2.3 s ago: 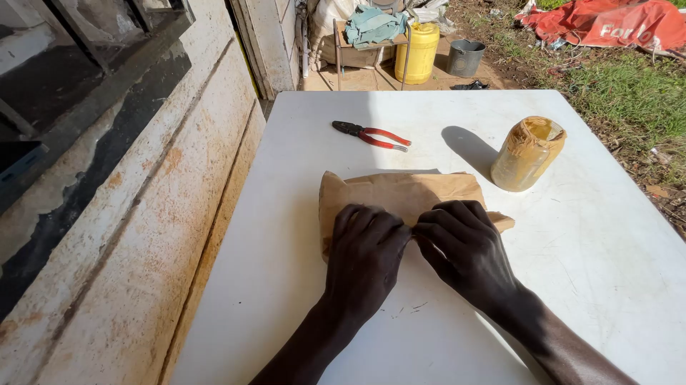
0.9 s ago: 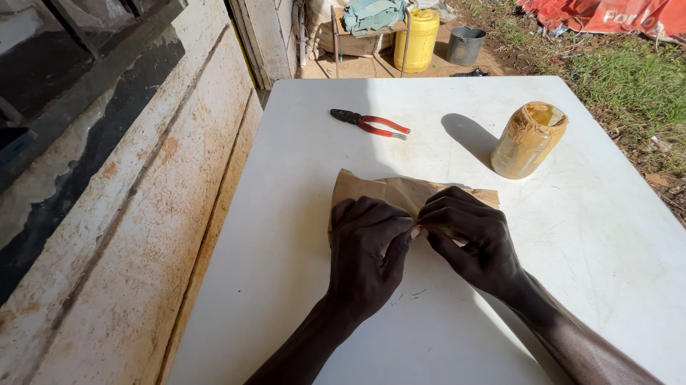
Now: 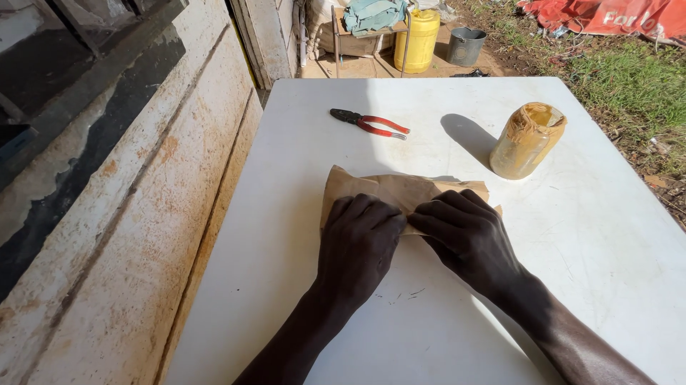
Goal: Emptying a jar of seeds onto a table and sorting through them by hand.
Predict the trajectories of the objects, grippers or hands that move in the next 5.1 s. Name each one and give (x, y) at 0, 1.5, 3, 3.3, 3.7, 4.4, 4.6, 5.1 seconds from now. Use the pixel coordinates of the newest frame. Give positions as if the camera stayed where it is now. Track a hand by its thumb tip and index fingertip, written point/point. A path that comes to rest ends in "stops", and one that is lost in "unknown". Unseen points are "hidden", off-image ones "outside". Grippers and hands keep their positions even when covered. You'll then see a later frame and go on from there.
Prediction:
brown paper bag: (370, 189) (366, 195) (373, 206) (372, 203) (389, 205) (397, 224) (399, 223) (381, 215)
left hand: (396, 232)/(403, 227) (399, 229)/(410, 224) (399, 224)/(404, 225) (395, 224)/(400, 219) (378, 233)/(393, 203) (393, 236)/(400, 228) (396, 237)/(402, 231) (380, 220)/(385, 217)
right hand: (419, 224)/(413, 225) (423, 219)/(413, 223) (422, 221)/(418, 223) (413, 228)/(417, 219) (413, 225)/(430, 228) (411, 223)/(414, 226) (409, 225)/(409, 223) (427, 222)/(419, 213)

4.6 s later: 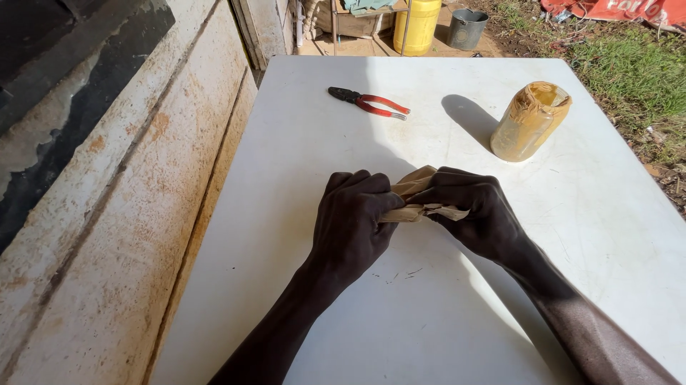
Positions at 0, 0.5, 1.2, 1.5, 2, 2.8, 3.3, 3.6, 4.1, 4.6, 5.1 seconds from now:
brown paper bag: (399, 205) (381, 197) (396, 208) (393, 208) (398, 208) (362, 177) (360, 187) (356, 192) (363, 201) (369, 208) (361, 203)
torn piece of brown paper: hidden hidden hidden hidden hidden (498, 166) (492, 165) (471, 179) (405, 233) (403, 252) (406, 243)
left hand: (395, 220)/(402, 213) (379, 202)/(385, 199) (398, 225)/(391, 195) (384, 218)/(386, 204) (383, 216)/(392, 198) (357, 172)/(350, 187) (374, 202)/(337, 125) (309, 157)/(316, 114) (346, 170)/(361, 163) (354, 163)/(360, 153) (375, 152)/(384, 130)
right hand: (410, 206)/(410, 205) (428, 204)/(419, 195) (419, 201)/(410, 195) (410, 205)/(408, 198) (421, 184)/(420, 190) (497, 160)/(502, 146) (484, 160)/(490, 142) (476, 165)/(462, 156) (391, 244)/(378, 208) (385, 258)/(400, 243) (383, 256)/(399, 228)

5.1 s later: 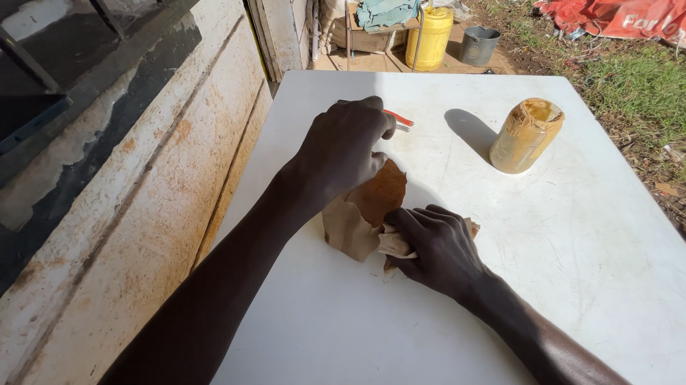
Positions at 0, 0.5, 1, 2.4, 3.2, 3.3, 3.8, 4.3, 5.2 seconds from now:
brown paper bag: (364, 209) (357, 193) (348, 178) (353, 147) stops
torn piece of brown paper: (401, 244) (439, 212) (438, 205) (452, 176) (473, 193) (492, 223) (607, 319) outside hidden
left hand: (376, 159)/(384, 139) (351, 188)/(360, 179) (360, 143)/(373, 151) (442, 220)/(405, 170) (481, 167)/(483, 175) (504, 191)/(504, 201) (580, 304)/(608, 336) outside outside
right hand: (380, 255)/(395, 229) (421, 219)/(429, 180) (424, 211)/(429, 168) (456, 174)/(456, 162) (460, 222)/(460, 179) (464, 248)/(477, 191) (619, 315)/(651, 260) outside (667, 358)/(649, 361)

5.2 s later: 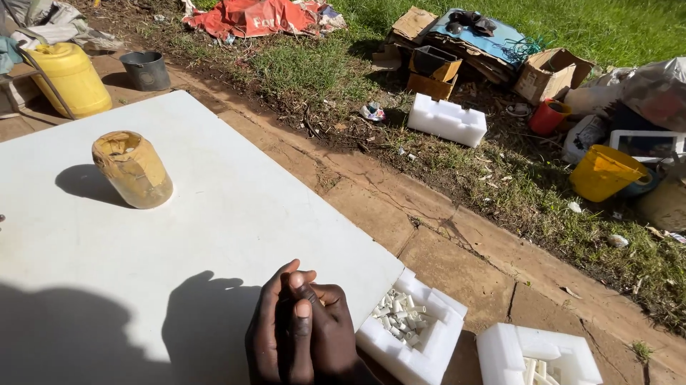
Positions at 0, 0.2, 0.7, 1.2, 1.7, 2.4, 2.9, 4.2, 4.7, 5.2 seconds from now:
torn piece of brown paper: hidden hidden (258, 306) (289, 304) (280, 297) (266, 288) hidden hidden hidden hidden
yellowish plastic jar: (133, 170) (133, 170) (133, 170) (133, 170) (133, 170) (133, 170) (133, 170) (133, 170) (133, 170) (217, 174)
left hand: (282, 267)/(294, 265) (286, 285)/(279, 270) (267, 303)/(275, 300) (270, 285)/(279, 247) (197, 282)/(216, 246) (223, 282)/(252, 246) (401, 269)/(414, 244) (405, 236)/(417, 225) (305, 294)/(325, 269) (126, 340)/(132, 312)
right hand: (289, 286)/(279, 300) (295, 283)/(265, 293) (282, 334)/(266, 268) (280, 316)/(273, 252) (279, 353)/(248, 287) (278, 284)/(261, 270) (410, 270)/(402, 267) (441, 254)/(429, 235) (320, 249)/(304, 224) (223, 201)/(241, 143)

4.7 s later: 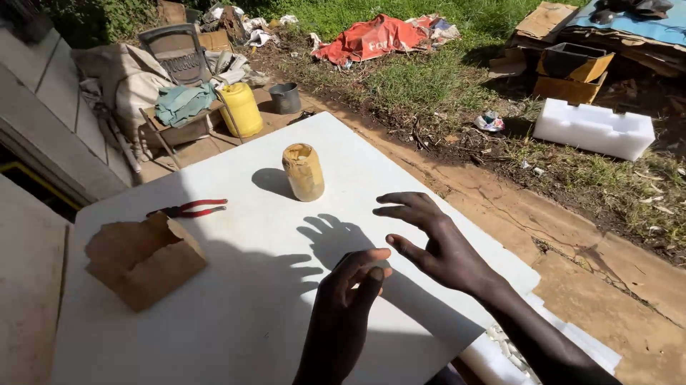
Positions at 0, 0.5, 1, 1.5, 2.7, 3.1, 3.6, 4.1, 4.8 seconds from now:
yellowish plastic jar: (303, 172) (299, 168) (229, 244) (213, 277) (200, 267) (198, 257) (209, 248) (199, 256) (191, 260)
bunch of small dark seeds: hidden hidden (239, 235) (219, 277) hidden hidden (199, 300) (196, 303) (190, 308)
left hand: (376, 272)/(392, 253) (224, 303)/(226, 282) (201, 302)/(191, 270) (203, 317)/(183, 277) (220, 305)/(174, 274) (203, 300)/(159, 264) (153, 293)/(173, 269) (147, 296)/(168, 270) (150, 295)/(166, 271)
right hand: (386, 236)/(372, 214) (292, 196)/(308, 145) (243, 279)/(227, 222) (232, 295)/(204, 251) (235, 282)/(214, 203) (218, 260)/(212, 211) (226, 269)/(212, 203) (222, 279)/(199, 211) (208, 280)/(188, 210)

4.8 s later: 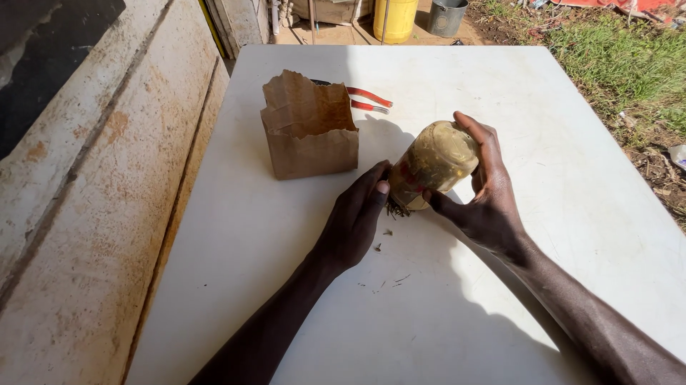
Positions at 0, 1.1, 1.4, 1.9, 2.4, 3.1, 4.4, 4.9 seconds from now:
yellowish plastic jar: (433, 166) (426, 164) (428, 159) (433, 153) (434, 158) (438, 155) (445, 158) (425, 164)
left hand: (385, 177)/(389, 163) (383, 172)/(388, 158) (380, 173)/(385, 160) (380, 176)/(386, 160) (378, 176)/(384, 162) (377, 180)/(383, 164) (395, 200)/(397, 170) (392, 191)/(383, 190)
right hand: (424, 195)/(456, 113) (413, 190)/(444, 118) (419, 185)/(450, 110) (422, 181)/(467, 103) (428, 186)/(465, 106) (430, 180)/(471, 102) (468, 162)/(458, 142) (435, 175)/(436, 134)

